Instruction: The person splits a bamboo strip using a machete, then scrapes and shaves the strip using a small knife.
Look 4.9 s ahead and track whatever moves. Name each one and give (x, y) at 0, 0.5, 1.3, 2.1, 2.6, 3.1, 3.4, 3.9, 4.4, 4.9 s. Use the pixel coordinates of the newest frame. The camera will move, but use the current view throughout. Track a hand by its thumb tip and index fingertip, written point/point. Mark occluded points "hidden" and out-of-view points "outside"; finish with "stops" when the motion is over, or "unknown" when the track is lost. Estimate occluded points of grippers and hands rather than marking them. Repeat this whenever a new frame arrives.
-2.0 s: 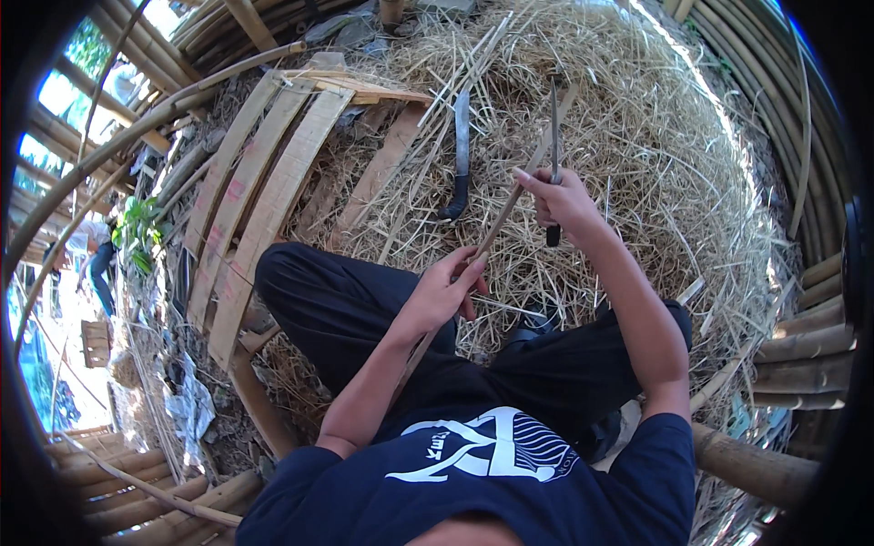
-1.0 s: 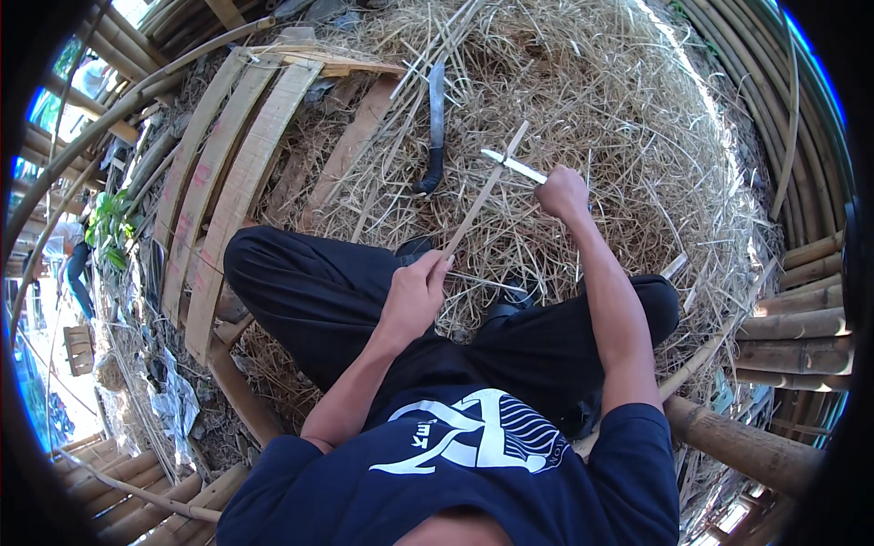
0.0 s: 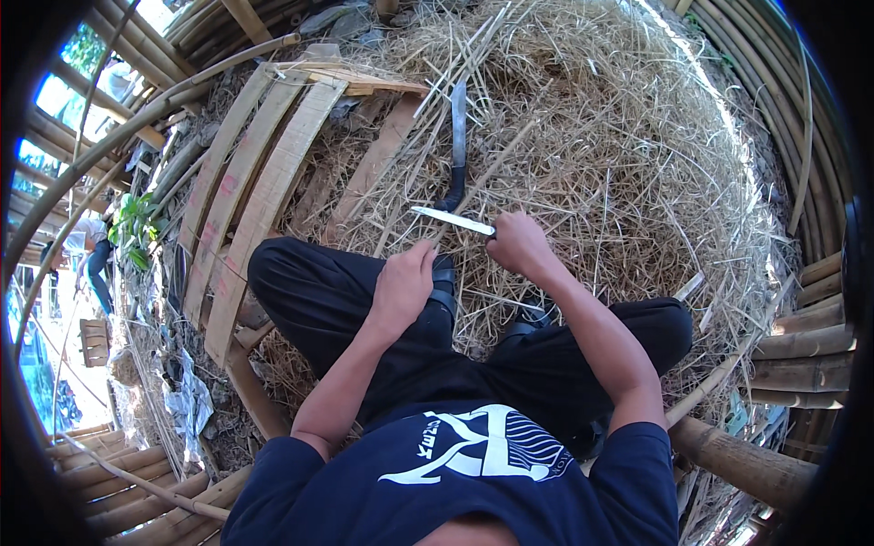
long thin bamboo strip: (441, 233) (449, 244) (452, 249) (426, 265) (435, 259) (431, 271) (431, 262) (435, 279) (410, 247) (440, 224)
small knife with black handle: (477, 227) (493, 212) (541, 166) (496, 182) (450, 259) (452, 263) (455, 254) (514, 196) (648, 164) (586, 129)
left hand: (433, 253)/(429, 256) (436, 263)/(431, 266) (445, 277)/(436, 254) (411, 296)/(407, 304) (434, 269)/(424, 278) (430, 279)/(420, 288) (427, 277)/(416, 285) (398, 333)/(389, 343) (358, 335)/(353, 345) (422, 271)/(432, 257)
right hand: (497, 241)/(499, 237) (514, 223)/(522, 226) (512, 166)/(512, 188) (498, 197)/(513, 220) (471, 272)/(479, 273) (471, 267)/(478, 267) (474, 256)/(480, 257) (535, 206)/(539, 207) (647, 173)/(655, 176) (581, 152)/(593, 172)

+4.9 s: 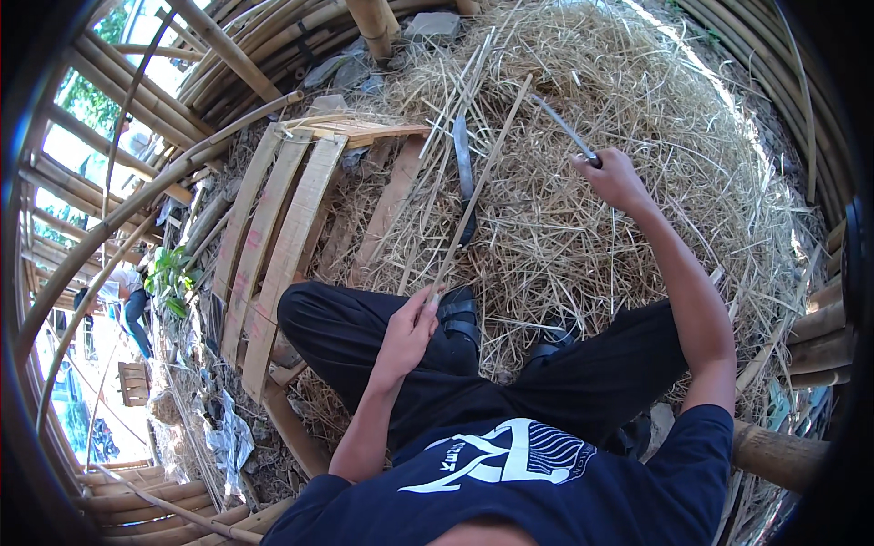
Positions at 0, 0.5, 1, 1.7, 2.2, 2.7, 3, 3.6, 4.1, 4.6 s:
long thin bamboo strip: (449, 258) (473, 253) (487, 280) (471, 289) (496, 302) (516, 258) (486, 243) (476, 236) (477, 246) (487, 285)
small knife with black handle: (579, 143) (494, 238) (572, 154) (602, 150) (592, 148) (590, 134) (543, 154) (501, 213) (493, 226) (575, 146)
left hand: (436, 305)/(446, 290) (468, 280)/(471, 260) (471, 327)/(476, 309) (442, 360)/(454, 348) (479, 346)/(482, 341) (517, 275)/(521, 266) (490, 259)/(496, 244) (476, 255)/(479, 233) (479, 261)/(483, 243) (482, 305)/(490, 290)
right hand: (577, 167)/(594, 185) (520, 248)/(528, 246) (588, 168)/(595, 174) (579, 133)/(583, 166) (563, 137)/(575, 162) (568, 130)/(571, 158) (545, 167)/(565, 188) (527, 223)/(536, 225) (519, 237)/(528, 238) (576, 158)/(585, 174)

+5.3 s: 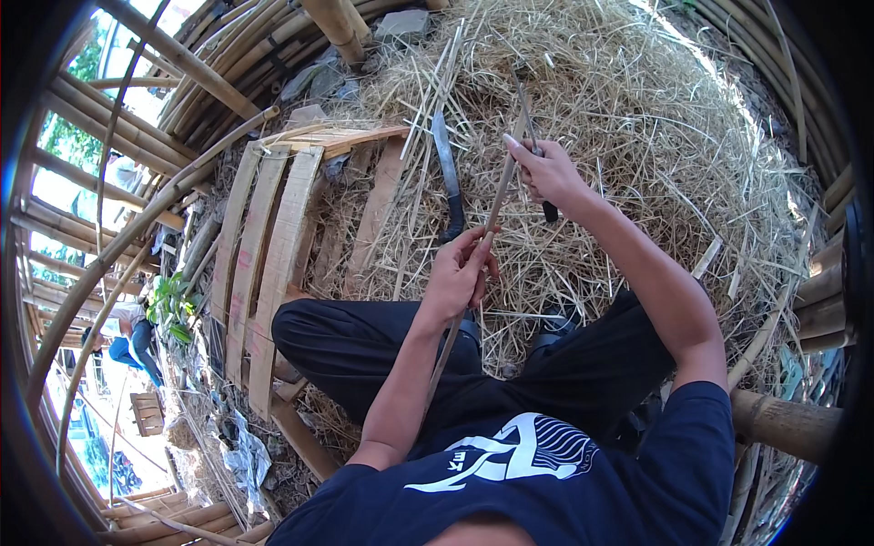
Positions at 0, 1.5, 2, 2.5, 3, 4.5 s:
long thin bamboo strip: (485, 246) (467, 234) (456, 286) (447, 247) (445, 266) (434, 277)
small knife with black handle: (534, 143) (508, 183) (602, 130) (475, 228) (520, 190) (506, 189)
left hand: (486, 240)/(497, 233) (474, 239)/(482, 229) (454, 298)/(463, 282) (446, 260)/(448, 243) (441, 283)/(439, 264) (430, 278)/(444, 282)
right hand: (510, 142)/(511, 168) (536, 181)/(540, 183) (600, 143)/(607, 146) (501, 234)/(509, 232) (536, 193)/(542, 194) (527, 188)/(534, 192)

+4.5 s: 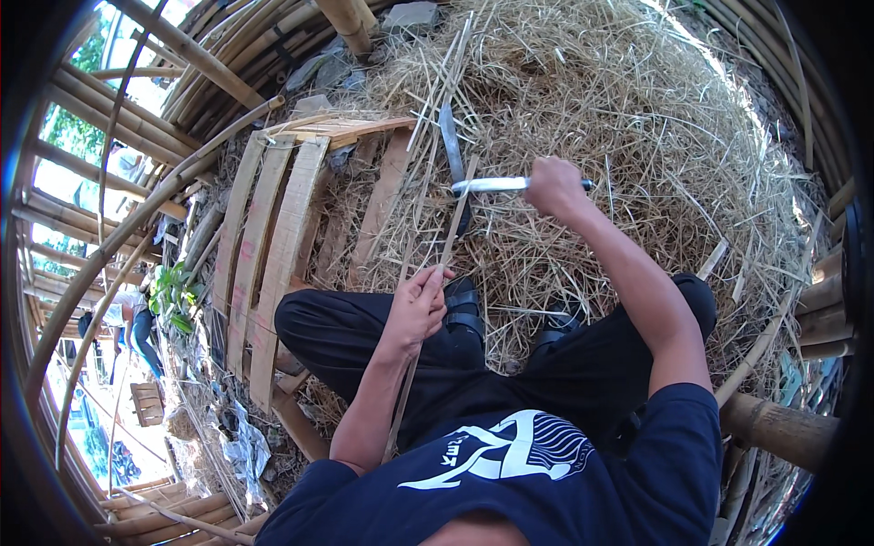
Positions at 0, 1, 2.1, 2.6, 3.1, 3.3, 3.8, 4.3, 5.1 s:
long thin bamboo strip: (441, 270) (472, 236) (468, 246) (483, 274) (477, 273) (475, 268) (475, 269) (474, 271) (487, 282)
small knife with black handle: (515, 183) (527, 185) (528, 100) (598, 33) (610, 34) (598, 42) (583, 49) stops
left hand: (438, 271)/(451, 276) (471, 246)/(481, 243) (462, 253)/(478, 245) (460, 369)/(475, 328) (449, 362)/(458, 320) (447, 348)/(459, 318) (442, 342)/(460, 322) (442, 339)/(460, 320) (462, 332)/(474, 319)
right hand: (536, 183)/(543, 188) (548, 181)/(558, 187) (498, 121)/(514, 141) (556, 29)/(564, 55) (569, 22)/(567, 45) (564, 37)/(564, 60) (550, 47)/(567, 70) (551, 49)/(560, 70) (566, 48)/(588, 45)

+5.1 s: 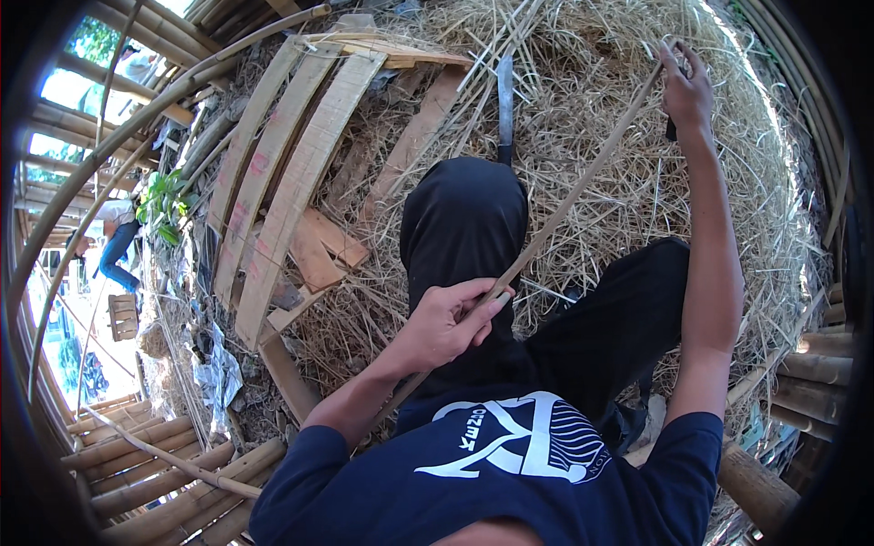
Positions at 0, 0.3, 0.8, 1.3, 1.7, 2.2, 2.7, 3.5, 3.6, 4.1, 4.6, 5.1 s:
long thin bamboo strip: (529, 254) (509, 232) (526, 206) (524, 209) (531, 215) (515, 195) (513, 216) (513, 201) (520, 202) (500, 197) (510, 200) (475, 203)
small knife with black handle: (673, 60) (686, 69) (556, 192) (562, 183) (672, 125) (560, 170) (570, 156) (573, 145) (573, 148) (553, 162) (528, 184) (683, 102)
left hand: (498, 304)/(509, 291) (489, 283)/(501, 274) (521, 229)/(528, 231) (523, 231)/(522, 237) (513, 255)/(515, 264) (497, 248)/(504, 215) (495, 260)/(504, 225) (506, 234)/(518, 207) (509, 234)/(521, 211) (494, 228)/(503, 237) (506, 221)/(497, 224) (454, 268)/(458, 280)
right hand: (659, 47)/(676, 51) (658, 56)/(669, 67) (570, 207)/(576, 212) (583, 185)/(590, 188) (669, 133)/(671, 139) (577, 182)/(580, 186) (596, 163)/(600, 166) (543, 166)/(539, 182) (538, 163)/(538, 179) (543, 171)/(558, 194) (551, 188)/(556, 191) (664, 107)/(666, 118)

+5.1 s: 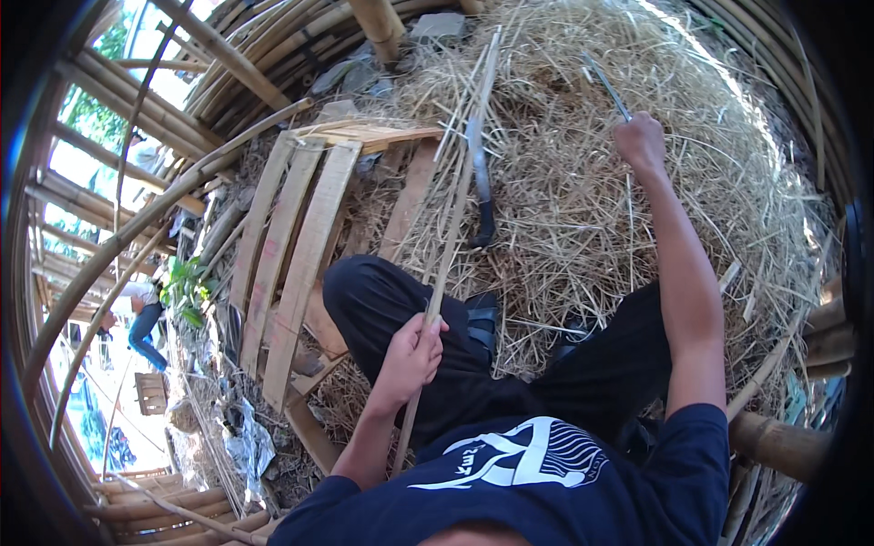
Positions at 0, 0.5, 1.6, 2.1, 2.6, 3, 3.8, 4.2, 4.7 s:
long thin bamboo strip: (447, 259) (448, 250) (457, 251) (437, 256) (444, 256) (455, 263) (487, 270) (471, 254) (459, 224)
small knife with black handle: (623, 111) (466, 238) (469, 256) (484, 216) (462, 244) (479, 237) (533, 169) (507, 208) (473, 232)
left hand: (439, 319)/(445, 329) (451, 268)/(463, 269) (462, 271)/(472, 272) (453, 278)/(460, 284) (452, 271)/(456, 273) (456, 286)/(452, 287) (473, 301)/(484, 304) (470, 273)/(481, 269) (462, 248)/(469, 248)
right hand: (606, 123)/(612, 132) (480, 249)/(493, 249) (492, 265)/(503, 267) (518, 205)/(526, 207) (485, 253)/(500, 254) (502, 240)/(511, 238) (504, 174)/(514, 202) (511, 230)/(540, 234) (494, 236)/(518, 230)

